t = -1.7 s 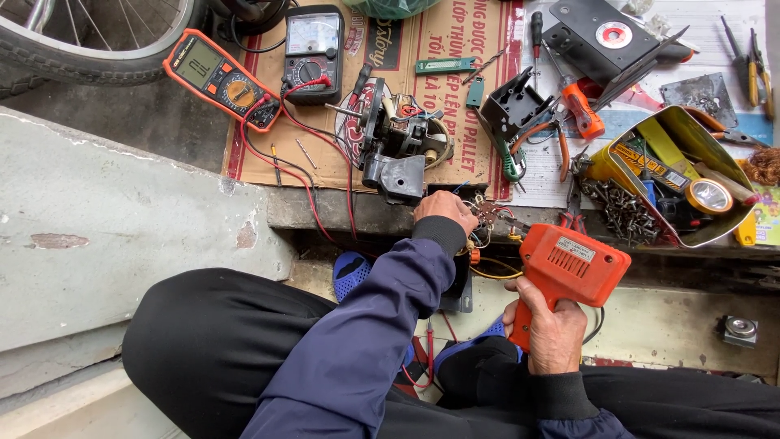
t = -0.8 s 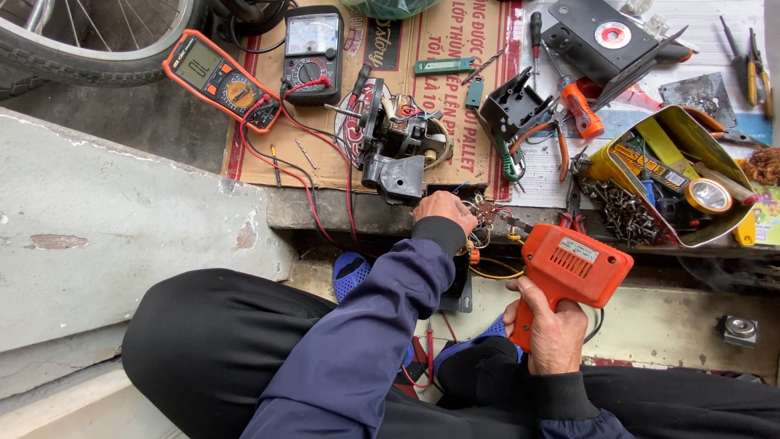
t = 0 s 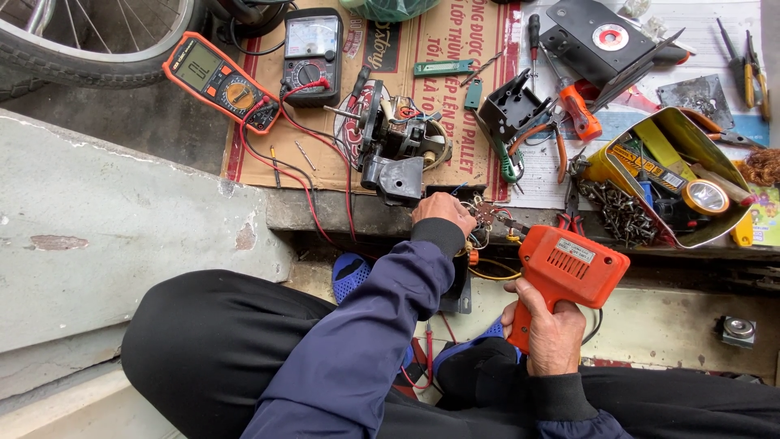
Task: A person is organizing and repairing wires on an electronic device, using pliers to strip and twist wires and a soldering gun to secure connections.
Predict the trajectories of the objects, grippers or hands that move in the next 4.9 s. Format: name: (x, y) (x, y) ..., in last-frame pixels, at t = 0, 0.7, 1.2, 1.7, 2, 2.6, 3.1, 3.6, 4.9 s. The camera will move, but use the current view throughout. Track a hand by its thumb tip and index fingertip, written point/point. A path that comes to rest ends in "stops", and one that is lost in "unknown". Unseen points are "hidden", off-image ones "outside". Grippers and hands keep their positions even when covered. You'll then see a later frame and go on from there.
orange soldering gun: (568, 268) (563, 267) (565, 266) (566, 266) (566, 265) (572, 264) (583, 259) (604, 259) (674, 262)
right hand: (524, 284)/(522, 281) (520, 284)/(518, 282) (521, 283)/(520, 280) (521, 281)/(523, 278) (522, 281)/(522, 278) (527, 280)/(528, 276) (536, 275)/(528, 279) (550, 276)/(542, 276) (613, 280)/(602, 278)

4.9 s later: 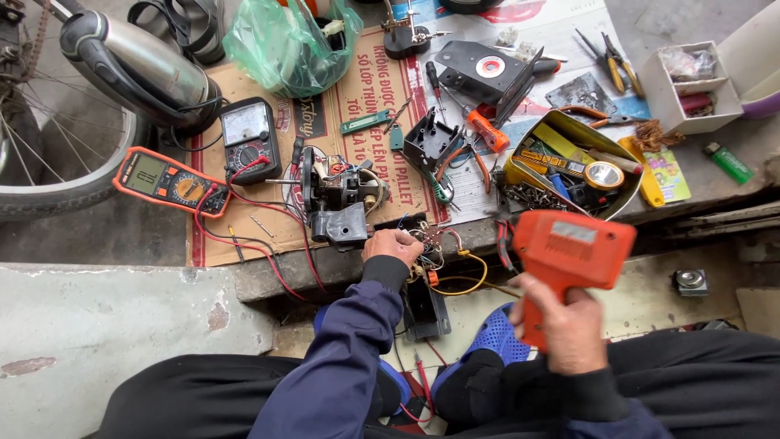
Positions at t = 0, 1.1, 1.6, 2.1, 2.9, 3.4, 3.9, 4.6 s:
orange soldering gun: (568, 254) (644, 321) (624, 322) (613, 323) stops
small brown circuit board with wire bundle: (430, 241) (433, 241) (414, 254) (395, 270) (413, 248) stops
left hand: (417, 247)/(413, 249) (421, 242)/(404, 252) (393, 243)/(392, 249) (371, 292)/(385, 313) (398, 261)/(398, 252) (413, 266)/(408, 256) (416, 267)/(412, 265) (408, 255)/(409, 255)
right hand: (530, 282)/(524, 281) (617, 318)/(601, 322) (593, 335)/(596, 352) (528, 308)/(538, 297) (425, 254)/(429, 247) (437, 253)/(438, 242) (438, 254)/(435, 239) (435, 245)/(438, 241)

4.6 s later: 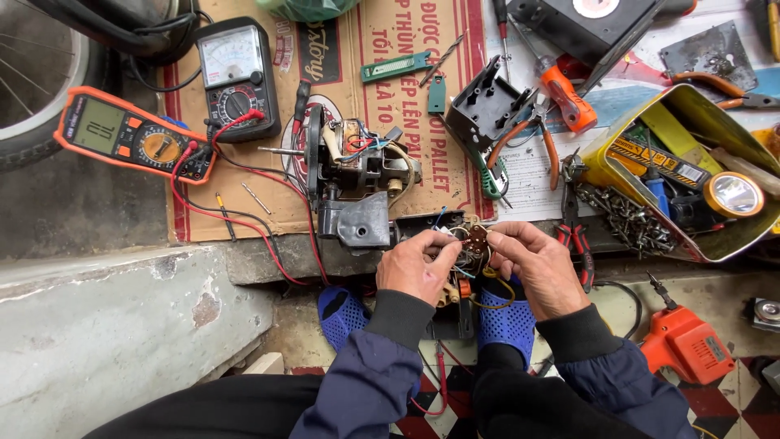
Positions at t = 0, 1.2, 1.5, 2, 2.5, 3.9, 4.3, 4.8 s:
small brown circuit board with wire bundle: (474, 241) (483, 248) (481, 247) (481, 248) (480, 250) (456, 262) (450, 273) (457, 261)
left hand: (456, 248)/(454, 247) (464, 252)/(460, 245) (462, 252)/(459, 245) (461, 253)/(458, 246) (460, 252)/(457, 247) (406, 272)/(409, 270) (389, 278)/(395, 266) (403, 286)/(408, 262)
right hand: (491, 237)/(491, 229) (498, 242)/(502, 237) (496, 243)/(501, 237) (496, 243)/(501, 239) (496, 242)/(500, 242) (473, 254)/(480, 241) (469, 265)/(475, 241) (467, 267)/(475, 236)

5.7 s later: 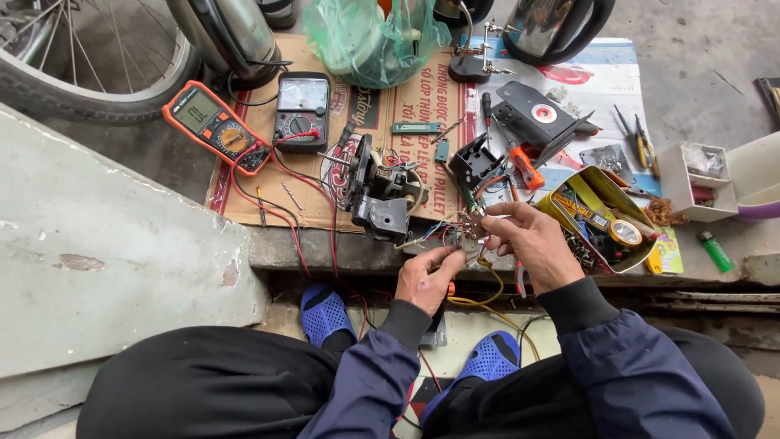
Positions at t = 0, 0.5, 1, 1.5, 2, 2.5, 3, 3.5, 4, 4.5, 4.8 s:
small brown circuit board with wire bundle: (472, 227) (470, 234) (461, 255) (463, 254) (465, 250) (455, 256) (433, 271) (439, 271) (458, 268) (465, 251) (468, 227)
left hand: (464, 255)/(459, 253) (443, 282)/(437, 284) (410, 287)/(411, 287) (383, 277)/(386, 308) (368, 291)/(353, 276) (434, 291)/(403, 270) (385, 292)/(391, 287) (367, 286)/(358, 268) (378, 239)/(377, 244) (418, 241)/(408, 241) (412, 233)/(409, 242)
right hand: (484, 221)/(490, 212) (485, 230)/(483, 222) (477, 250)/(476, 238) (476, 249)/(477, 237) (479, 247)/(480, 236) (468, 252)/(470, 240) (451, 274)/(445, 256) (459, 278)/(454, 258) (473, 268)/(474, 251) (473, 244)/(474, 227) (476, 218)/(477, 209)

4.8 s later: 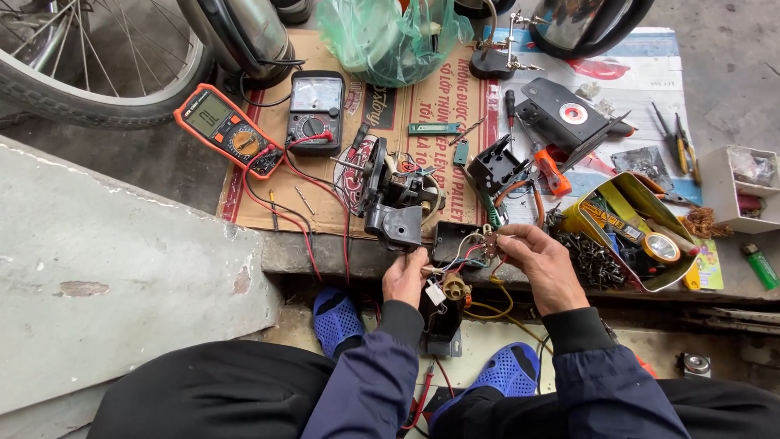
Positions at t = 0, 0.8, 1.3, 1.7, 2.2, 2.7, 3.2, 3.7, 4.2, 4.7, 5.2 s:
small brown circuit board with wire bundle: (487, 246) (464, 242) (461, 248) (462, 251) (467, 251) (463, 252) (465, 254) (464, 246) (465, 249) stops
left hand: (427, 249)/(423, 256) (415, 268)/(405, 267) (414, 273)/(403, 270) (410, 276)/(406, 261) (425, 276)/(425, 259) (416, 274)/(413, 254) (417, 262)/(419, 249) (409, 253)/(404, 243) (397, 263)/(392, 254) (404, 261)/(399, 252) (440, 269)/(437, 268)
right hand: (497, 240)/(498, 230) (476, 241)/(477, 237) (473, 245)/(473, 242) (473, 246)/(474, 244) (476, 247)/(478, 244) (473, 248)/(475, 246) (476, 252)/(477, 250) (475, 243)/(478, 240) stops

